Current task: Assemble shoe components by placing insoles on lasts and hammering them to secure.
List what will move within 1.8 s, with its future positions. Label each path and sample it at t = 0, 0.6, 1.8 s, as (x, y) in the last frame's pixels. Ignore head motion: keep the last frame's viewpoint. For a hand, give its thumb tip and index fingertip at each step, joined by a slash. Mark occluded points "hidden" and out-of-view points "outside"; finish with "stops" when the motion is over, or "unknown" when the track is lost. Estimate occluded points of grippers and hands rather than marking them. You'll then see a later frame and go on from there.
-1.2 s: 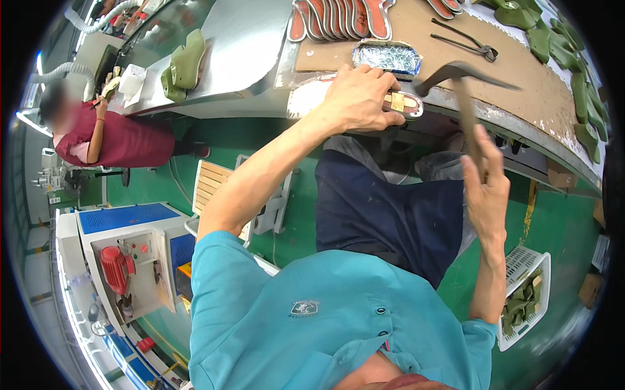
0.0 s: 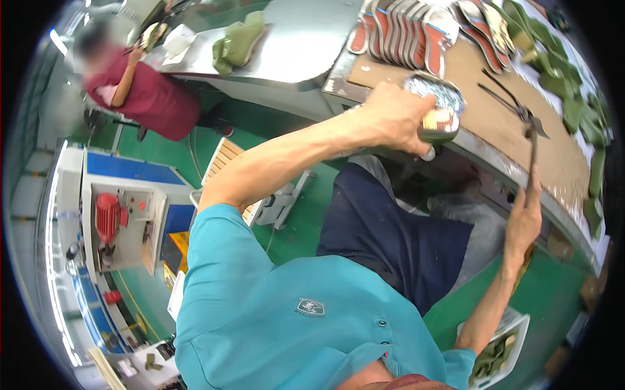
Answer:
shoe last with olive green upper and insole: (430, 115) (290, 47) (282, 23)
left hand: (423, 145)/(419, 104) (309, 53)/(285, 42) (500, 59)/(488, 32)
right hand: (522, 189)/(533, 169) (506, 168)/(516, 151) (497, 176)/(508, 159)

